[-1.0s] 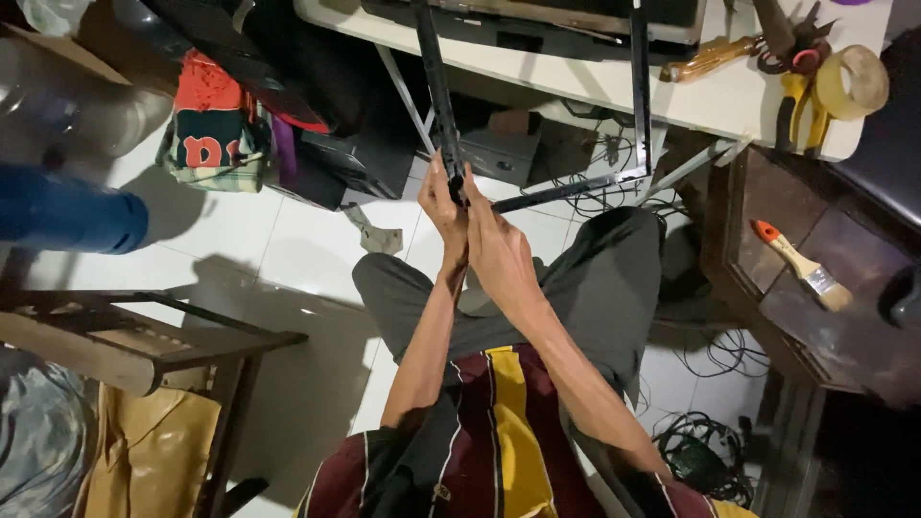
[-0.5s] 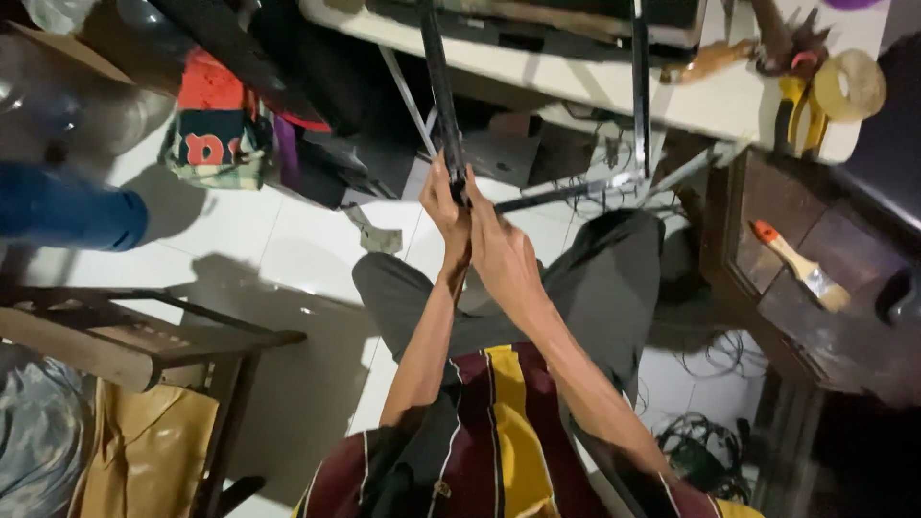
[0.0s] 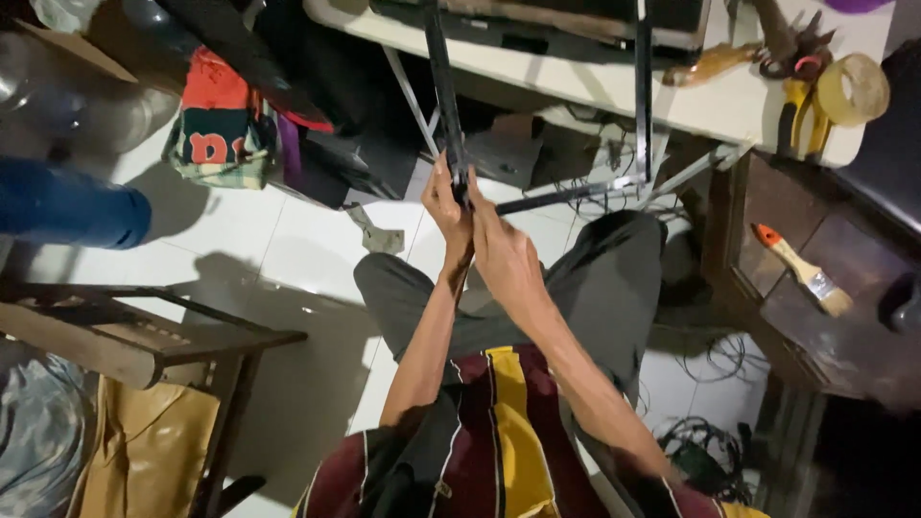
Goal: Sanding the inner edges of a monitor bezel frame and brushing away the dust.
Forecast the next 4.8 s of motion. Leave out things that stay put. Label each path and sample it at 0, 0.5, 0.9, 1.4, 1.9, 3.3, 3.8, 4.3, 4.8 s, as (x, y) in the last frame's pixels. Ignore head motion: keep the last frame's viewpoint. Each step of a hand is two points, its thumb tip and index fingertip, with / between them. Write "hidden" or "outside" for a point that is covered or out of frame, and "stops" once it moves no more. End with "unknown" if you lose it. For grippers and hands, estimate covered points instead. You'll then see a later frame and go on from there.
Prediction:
left hand: (439, 166)/(477, 165) (435, 159)/(476, 172) (432, 155)/(467, 171) (430, 154)/(464, 163) (431, 153)/(470, 173) (423, 141)/(468, 167) (426, 147)/(465, 174) (429, 150)/(466, 177) (424, 144)/(468, 178)

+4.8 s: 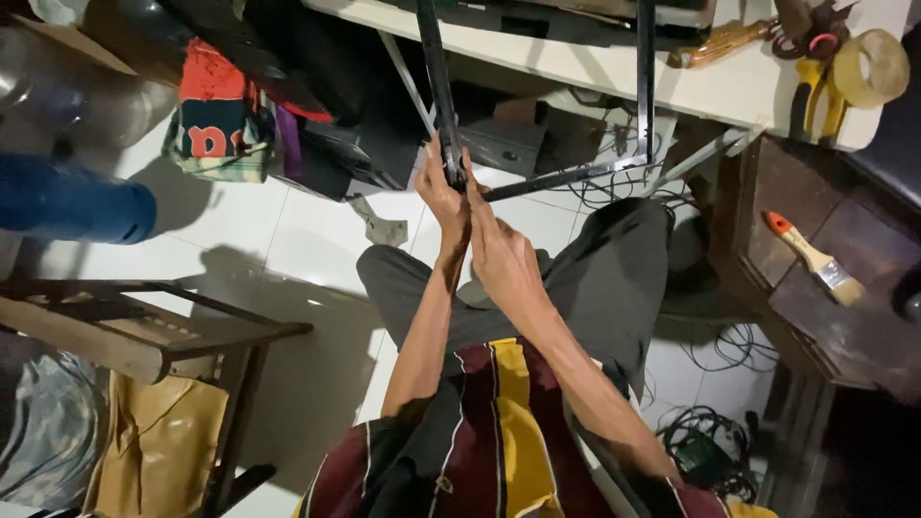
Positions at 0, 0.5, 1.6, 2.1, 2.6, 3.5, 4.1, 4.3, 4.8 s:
left hand: (421, 143)/(467, 177) (418, 144)/(459, 148) (408, 136)/(456, 132) (417, 141)/(459, 133) (421, 148)/(462, 156) (416, 151)/(457, 163) (420, 135)/(456, 130) (435, 130)/(466, 145) (439, 140)/(465, 129)

